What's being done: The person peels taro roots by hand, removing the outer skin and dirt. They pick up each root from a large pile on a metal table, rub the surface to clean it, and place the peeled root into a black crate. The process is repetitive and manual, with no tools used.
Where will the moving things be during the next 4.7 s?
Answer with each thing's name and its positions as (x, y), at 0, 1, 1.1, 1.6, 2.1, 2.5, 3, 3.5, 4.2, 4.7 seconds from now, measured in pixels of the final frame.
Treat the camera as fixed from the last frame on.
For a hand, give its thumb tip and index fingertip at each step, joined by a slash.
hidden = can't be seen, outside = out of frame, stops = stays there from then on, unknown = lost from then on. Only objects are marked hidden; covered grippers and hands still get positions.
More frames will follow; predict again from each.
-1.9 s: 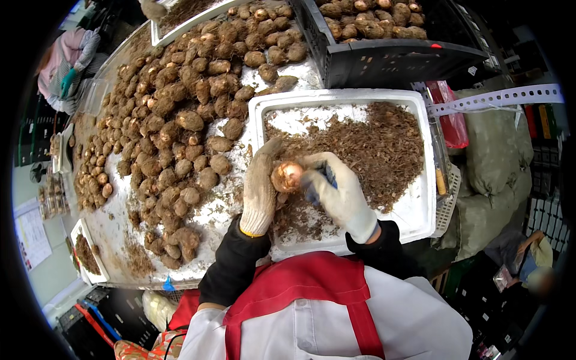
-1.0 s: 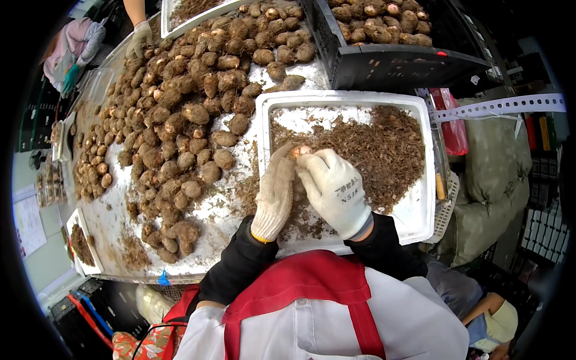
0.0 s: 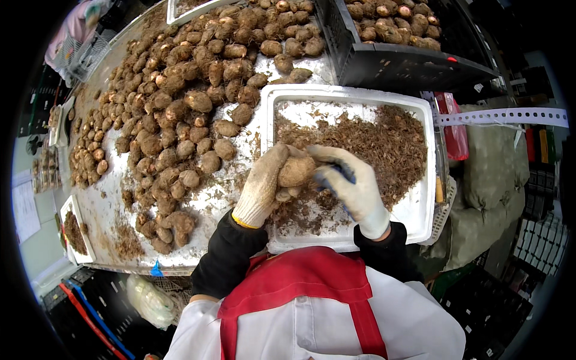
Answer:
brown taro root with pale tip: (296, 171) (285, 172) (285, 172) (279, 190) (343, 135) hidden hidden hidden hidden hidden
small oval brown taro root: (284, 63) (284, 63) (284, 63) (284, 63) (284, 63) (284, 63) (277, 60) (294, 161) (290, 186) (284, 199)
left hand: (280, 146)/(297, 157) (271, 151)/(294, 164) (273, 152)/(295, 165) (263, 164)/(280, 176) (279, 146)/(317, 155) (270, 158)/(294, 159) (254, 147)/(276, 147) (271, 156)/(296, 141) (291, 180)/(294, 180) (264, 172)/(303, 193)
right hand: (322, 168)/(312, 153) (313, 168)/(307, 149) (308, 172)/(300, 152) (300, 182)/(292, 168) (340, 157)/(352, 112) (382, 5)/outside (274, 69)/(284, 49) (316, 167)/(318, 133) (308, 197)/(310, 182) (335, 177)/(330, 174)

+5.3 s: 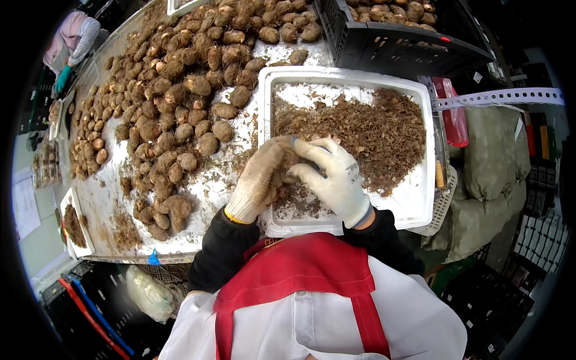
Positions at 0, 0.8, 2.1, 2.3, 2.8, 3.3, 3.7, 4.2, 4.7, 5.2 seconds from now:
small oval brown taro root: (288, 158) (285, 164) (289, 158) (288, 149) (292, 161) (290, 162) (292, 169) (303, 161) (300, 162) (297, 164)
left hand: (274, 142)/(293, 138) (268, 141)/(293, 165) (264, 144)/(292, 152) (264, 137)/(297, 147) (268, 141)/(301, 156) (271, 143)/(297, 160) (275, 146)/(303, 168) (300, 153)/(300, 142) (294, 159)/(297, 140) (284, 142)/(292, 141)
right hand: (294, 171)/(297, 148) (301, 168)/(296, 153) (305, 169)/(308, 161) (311, 169)/(321, 133) (320, 158)/(305, 137) (310, 161)/(297, 142) (311, 165)/(298, 147) (302, 176)/(306, 146) (291, 178)/(306, 148) (288, 180)/(298, 152)

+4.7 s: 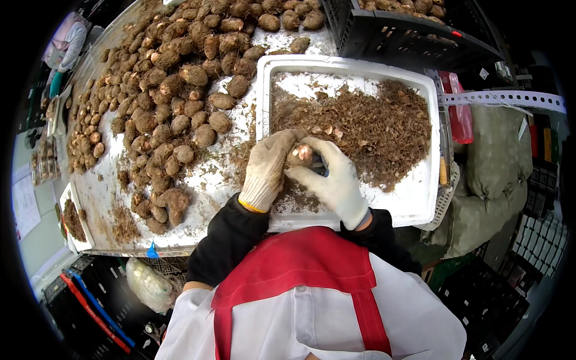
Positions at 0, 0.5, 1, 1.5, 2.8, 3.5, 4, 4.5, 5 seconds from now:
small oval brown taro root: (301, 156) (298, 158) (322, 149) (307, 158) hidden hidden hidden hidden hidden
round brown taro root with pink tip: (269, 22) (269, 22) (269, 22) (269, 22) (269, 22) (269, 22) (269, 22) (285, 22) (301, 122)
left hand: (294, 152)/(297, 132) (284, 134)/(293, 133) (290, 145)/(296, 135) (283, 140)/(292, 144) (98, 155)/(99, 149) (274, 45)/(274, 41) (281, 32)/(278, 20) (274, 15)/(282, 22) (283, 126)/(294, 109)
right hand: (290, 173)/(307, 140) (287, 175)/(299, 144) (344, 147)/(315, 133) (299, 161)/(309, 137) (306, 160)/(303, 139) (291, 177)/(286, 158) (304, 182)/(300, 164) (309, 171)/(306, 149) (291, 140)/(301, 98)

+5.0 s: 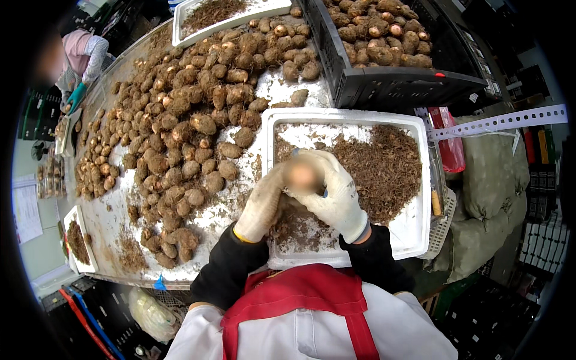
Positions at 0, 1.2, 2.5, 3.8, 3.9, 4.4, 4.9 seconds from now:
round brown taro root with pink tip: (301, 175) (299, 191) (307, 194) (307, 196) (305, 195) (279, 198) hidden
left hand: (285, 179)/(295, 162) (278, 173)/(302, 177) (290, 191)/(298, 174) (273, 198)/(283, 187) (271, 191)/(287, 182) (279, 196)/(290, 186) (96, 190)/(98, 191)
right hand: (292, 192)/(300, 153) (297, 205)/(298, 169) (306, 212)/(312, 175) (309, 211)/(310, 178) (308, 209)/(310, 176) (306, 166)/(304, 166) (327, 197)/(322, 182)

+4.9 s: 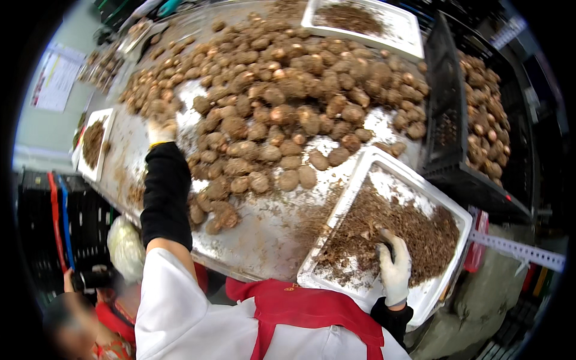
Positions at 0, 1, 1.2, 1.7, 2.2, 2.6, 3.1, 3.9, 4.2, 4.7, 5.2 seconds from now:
elongated taro root with pale tip: hidden hidden (367, 93) (374, 214) (377, 235) (379, 223) (376, 234) (379, 223) (367, 220) (371, 225) (370, 224)
left hand: (153, 108)/(155, 110) (367, 102)/(357, 92) (373, 93)/(363, 95) (368, 204)/(367, 203) (370, 226)/(372, 224) (375, 220)/(375, 224) (374, 215)/(377, 220) (371, 215)/(376, 213) (359, 199)/(375, 207) (370, 209)/(375, 205) (366, 199)/(378, 218)
right hand: (383, 248)/(385, 234) (359, 261)/(361, 245) (365, 256)/(370, 241) (373, 224)/(392, 201) (396, 247)/(391, 227) (386, 237)/(401, 217) (380, 249)/(387, 245) (377, 234)/(386, 226) (370, 253)/(374, 250) (379, 252)/(383, 245) (377, 256)/(380, 251)

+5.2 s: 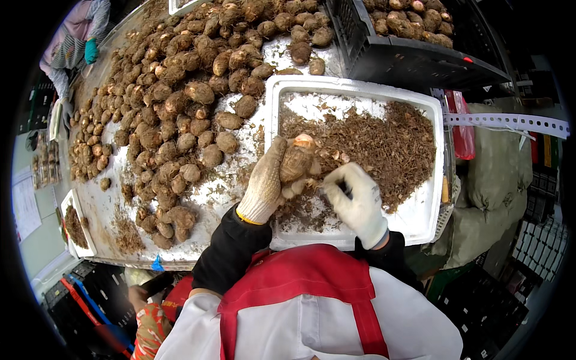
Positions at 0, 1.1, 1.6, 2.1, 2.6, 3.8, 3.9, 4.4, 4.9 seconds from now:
elongated taro root with pale tip: (298, 158) (329, 163) (333, 160) (223, 122) hidden hidden hidden hidden hidden
hairy brown taro root: hidden hidden hidden hidden hidden (302, 148) (300, 155) (304, 166) (302, 166)
left hand: (275, 136)/(308, 147) (288, 163)/(298, 150) (269, 143)/(275, 144) (194, 118)/(232, 118) (95, 116)/(101, 111) (273, 159)/(278, 135) (286, 164)/(286, 141) (288, 163)/(290, 153) (283, 145)/(298, 146)
right hand: (325, 189)/(328, 181) (358, 150)/(330, 154) (353, 147)/(325, 152) (312, 179)/(311, 151) (319, 180)/(313, 164) (301, 168)/(306, 131) (300, 172)/(308, 136) (301, 180)/(308, 148) (306, 188)/(303, 149)

